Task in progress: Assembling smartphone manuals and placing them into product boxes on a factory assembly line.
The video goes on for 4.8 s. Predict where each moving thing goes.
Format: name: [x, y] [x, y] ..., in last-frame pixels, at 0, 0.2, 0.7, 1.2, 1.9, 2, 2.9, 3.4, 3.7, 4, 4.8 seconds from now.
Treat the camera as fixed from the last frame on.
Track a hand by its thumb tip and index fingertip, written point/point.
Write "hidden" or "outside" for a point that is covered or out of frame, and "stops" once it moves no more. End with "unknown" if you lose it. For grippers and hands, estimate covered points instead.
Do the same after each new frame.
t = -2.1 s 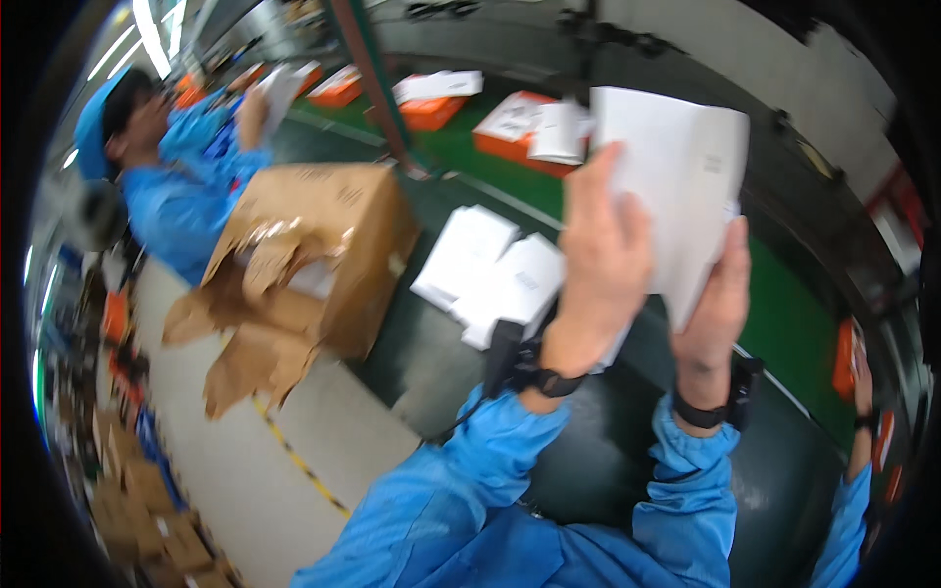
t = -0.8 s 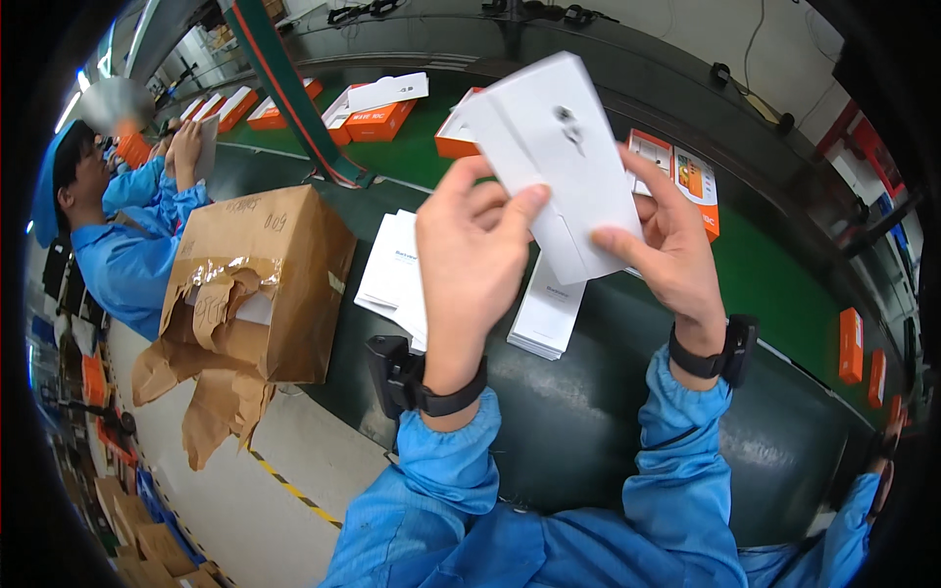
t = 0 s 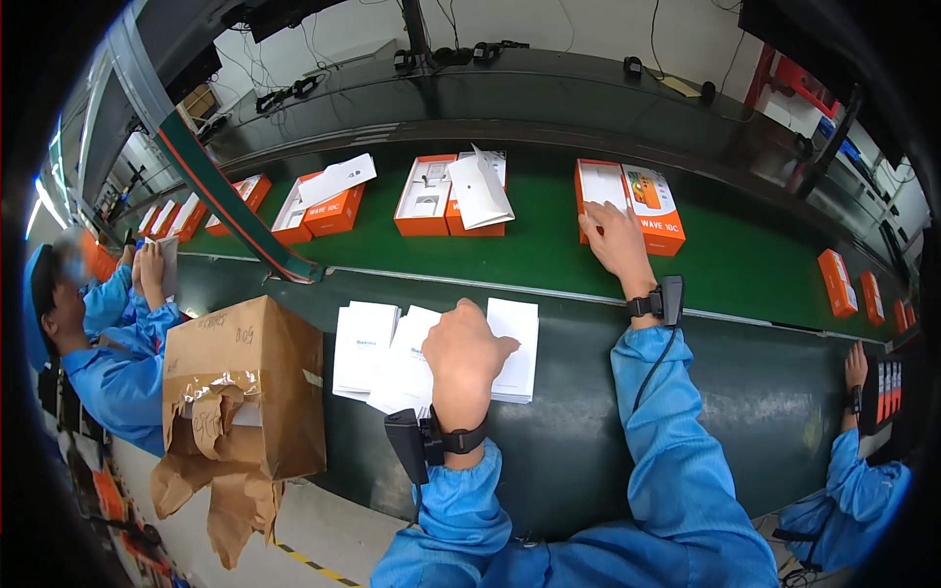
white folded paper sleeve: [603, 188] [613, 186] [727, 199] stops
white folded paper sleeve: [479, 191] [479, 191] [444, 182] [377, 160] [690, 207] [688, 210] [509, 212] [537, 143] [600, 142] [607, 149] [657, 123]
white manual booklet: [513, 345] [519, 343] [446, 263] [353, 240] [634, 209] [629, 212] hidden hidden hidden hidden hidden
left hand: [505, 346]/[469, 333] [504, 344]/[474, 333] [421, 260]/[415, 260] [394, 229]/[387, 212] [539, 240]/[516, 196] [587, 223]/[556, 183] [478, 217]/[438, 214] [539, 186]/[491, 165] [567, 180]/[531, 162] [564, 200]/[533, 174] [571, 229]/[519, 207]
right hand: [579, 215]/[583, 201] [562, 197]/[573, 184] [486, 192]/[474, 179] [426, 239]/[422, 241] [682, 236]/[680, 209] [693, 242]/[688, 215] [623, 213]/[576, 193] [572, 170]/[582, 130] [579, 175]/[593, 121] [572, 169]/[590, 119] [650, 165]/[638, 140]

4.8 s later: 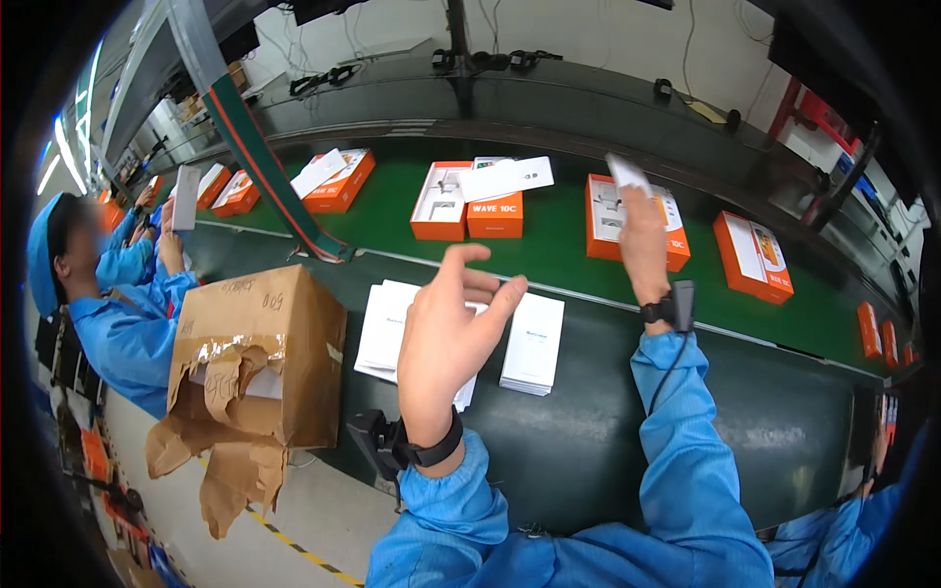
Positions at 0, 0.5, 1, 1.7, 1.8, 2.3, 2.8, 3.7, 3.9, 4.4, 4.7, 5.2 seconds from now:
white folded paper sleeve: [629, 176] [610, 202] [620, 204] stops
white folded paper sleeve: [506, 178] [506, 178] [485, 194] [420, 185] [433, 184] [441, 242] [461, 221] [454, 227] [481, 231] [490, 251] [429, 237] [603, 187]
white manual booklet: [532, 341] [538, 339] [528, 335] [477, 218] [487, 232] [515, 220] [475, 264] hidden hidden hidden hidden hidden
left hand: [511, 283]/[473, 256] [540, 331]/[505, 298] [498, 307]/[494, 297] [446, 222]/[438, 209] [455, 229]/[438, 210] [450, 249]/[374, 209] [436, 267]/[385, 191] [451, 232]/[375, 183] [470, 255]/[410, 174] [482, 281]/[418, 187] [413, 240]/[348, 199] [520, 291]/[492, 253]
right hand: [632, 213]/[622, 187] [583, 229]/[604, 226] [493, 165]/[507, 171] [522, 242]/[495, 216] [509, 245]/[493, 233] [528, 206]/[511, 209] [489, 265]/[484, 248] [489, 248]/[477, 197] [484, 249]/[493, 187] [477, 237]/[490, 201] [485, 272]/[475, 214] [607, 221]/[606, 213]

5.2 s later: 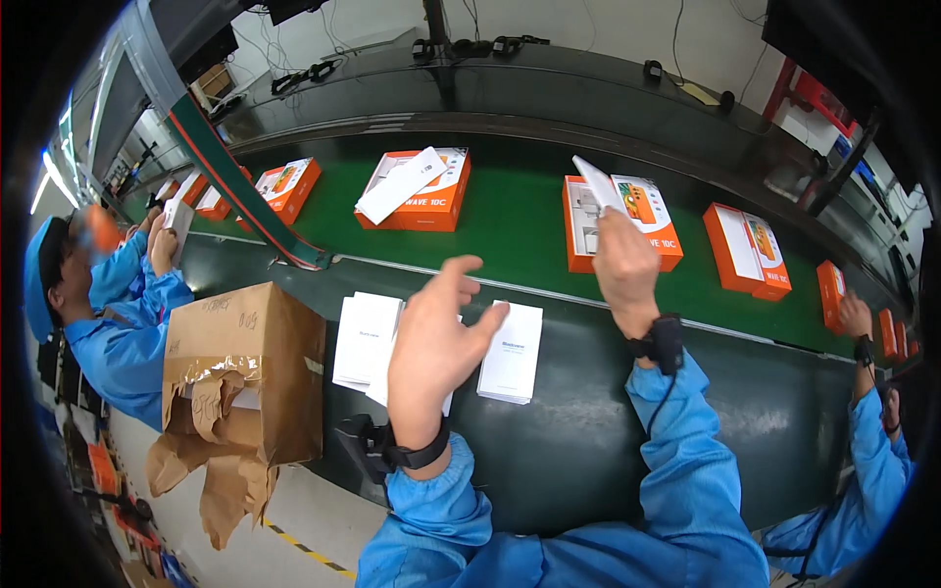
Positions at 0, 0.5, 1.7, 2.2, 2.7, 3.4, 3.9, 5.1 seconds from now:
white folded paper sleeve: [600, 188] [609, 218] [621, 245] stops
white folded paper sleeve: [400, 185] [400, 185] [429, 188] [598, 273] [613, 316] [630, 375] hidden [305, 241]
white manual booklet: [510, 350] [524, 359] [456, 283] hidden hidden hidden [520, 430] [313, 285]
left hand: [494, 309]/[466, 265] [523, 351]/[501, 306] [374, 245]/[386, 237] [613, 288]/[596, 207] [692, 295]/[678, 257] [619, 392]/[608, 325] [527, 439]/[521, 355] [254, 289]/[257, 223]
right hand: [601, 228]/[600, 219] [586, 243]/[591, 226] [504, 287]/[468, 260] [598, 328]/[601, 308] [631, 261]/[631, 257] [681, 494]/[683, 460] [508, 435]/[515, 408] [329, 299]/[335, 300]

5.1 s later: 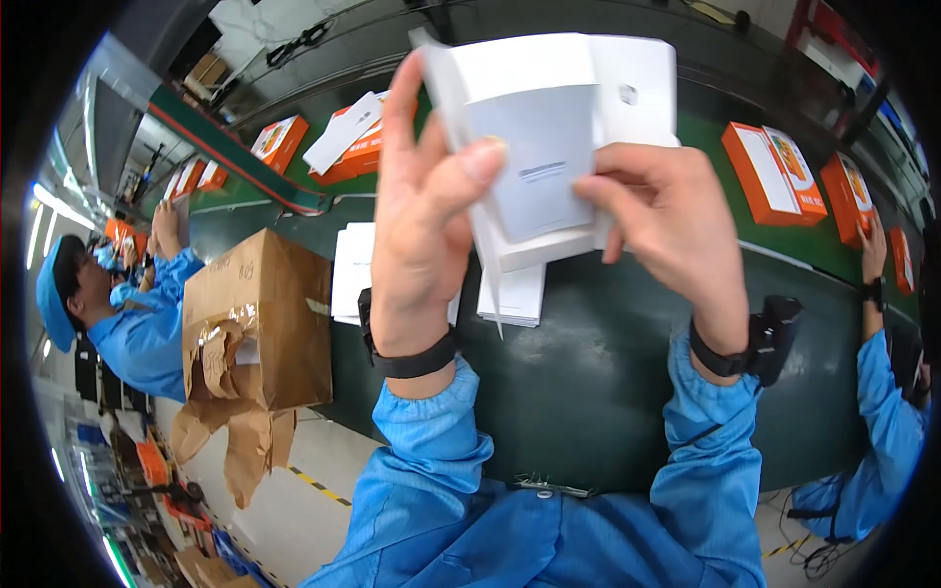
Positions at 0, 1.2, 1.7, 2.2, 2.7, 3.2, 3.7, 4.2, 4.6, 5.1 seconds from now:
white folded paper sleeve: [551, 81] [807, 233] [802, 183] [757, 205] [709, 48] [677, 118] [647, 90] [656, 94] [691, 127] [691, 127]
white folded paper sleeve: [343, 132] [343, 132] [343, 132] [343, 132] [343, 132] [343, 132] [343, 132] [343, 132] [343, 132] [268, 147]
white manual booklet: [515, 291] [515, 291] [515, 291] [515, 291] [515, 291] [515, 291] [517, 277] [486, 286] [444, 276] [406, 248]
left hand: [479, 145]/[415, 68] [635, 169]/[577, 117] [635, 192]/[585, 147] [606, 204]/[568, 186] [506, 208]/[477, 175] [499, 286]/[473, 220] [500, 284]/[462, 243] [457, 293]/[424, 240] [402, 274]/[376, 221] [316, 208]/[317, 216]
right hand: [578, 182]/[577, 186] [711, 165]/[680, 127] [672, 177]/[683, 112] [622, 201]/[651, 115] [724, 118]/[714, 88] [684, 164]/[676, 148] [629, 99]/[648, 94] [619, 103]/[660, 103] [418, 85]/[441, 80] [386, 129]/[389, 133]

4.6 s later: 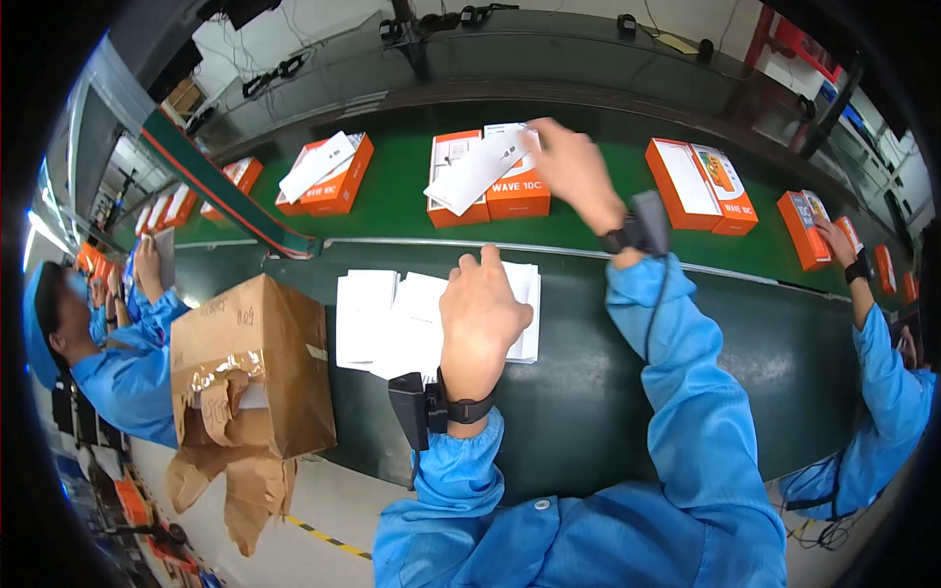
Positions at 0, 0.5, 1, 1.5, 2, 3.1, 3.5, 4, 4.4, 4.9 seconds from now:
white folded paper sleeve: [476, 171] [480, 171] [526, 192] [565, 187] [568, 158] [553, 201] [560, 114] [515, 164] [527, 168] [550, 163]
white folded paper sleeve: [318, 166] [318, 166] [318, 166] [318, 166] [318, 166] [318, 166] [318, 166] [318, 166] [318, 166] [368, 167]
white manual booklet: [519, 309] [513, 283] [601, 223] [700, 163] [551, 226] hidden hidden hidden hidden hidden
white manual booklet: hidden hidden hidden hidden hidden hidden [451, 320] [451, 320] [451, 320] [372, 292]
left hand: [513, 307]/[482, 257] [480, 241]/[464, 248] [591, 280]/[468, 139] [525, 188]/[482, 158] [518, 200]/[505, 174] [524, 245]/[488, 204] [441, 221]/[393, 196] [400, 283]/[384, 225] [409, 294]/[394, 232] [407, 286]/[380, 257]
right hand: [519, 134]/[530, 131] [525, 175]/[516, 177] [624, 225]/[595, 208] [705, 189]/[703, 168] [582, 244]/[592, 225] [527, 220]/[555, 171] [579, 182]/[583, 152] [502, 210]/[504, 196] [504, 209]/[517, 207] [383, 160]/[398, 145]

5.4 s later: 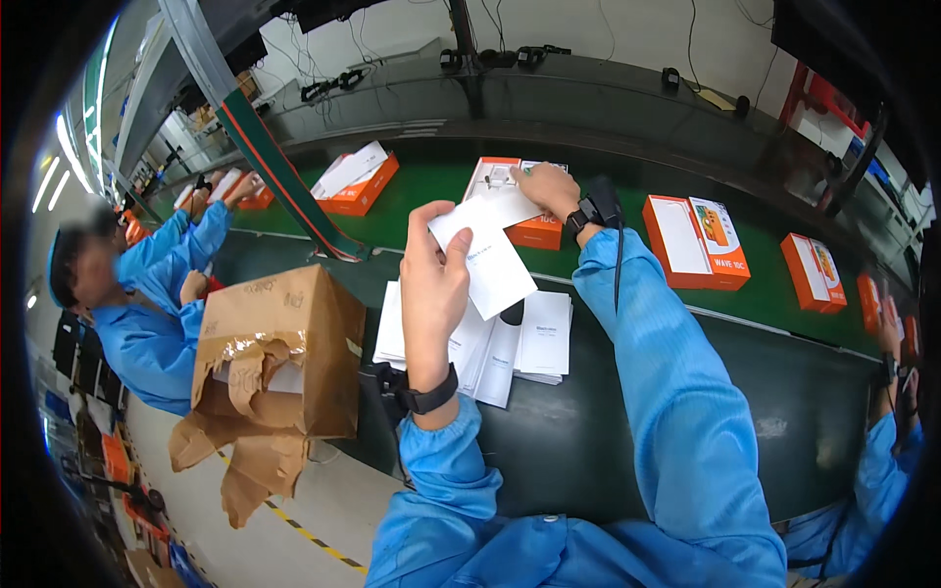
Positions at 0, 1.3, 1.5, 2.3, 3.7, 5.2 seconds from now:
white folded paper sleeve: [504, 204] [454, 168] [474, 125] [370, 169] [354, 201] [414, 179]
white folded paper sleeve: [350, 169] [350, 169] [350, 169] [350, 169] [350, 169] [388, 165]
white manual booklet: [484, 260] [547, 157] [430, 158] hidden hidden hidden
white manual booklet: [544, 334] [544, 334] [544, 334] [544, 334] [544, 334] [345, 247]
left hand: [457, 229]/[441, 206] [460, 222]/[425, 146] [428, 230]/[408, 141] [387, 183]/[362, 155] [335, 219]/[341, 206] [328, 247]/[319, 237]
right hand: [506, 168]/[524, 178] [566, 156]/[569, 153] [483, 163]/[487, 152] [391, 163]/[414, 142] [391, 214]/[401, 199] [367, 162]/[372, 159]

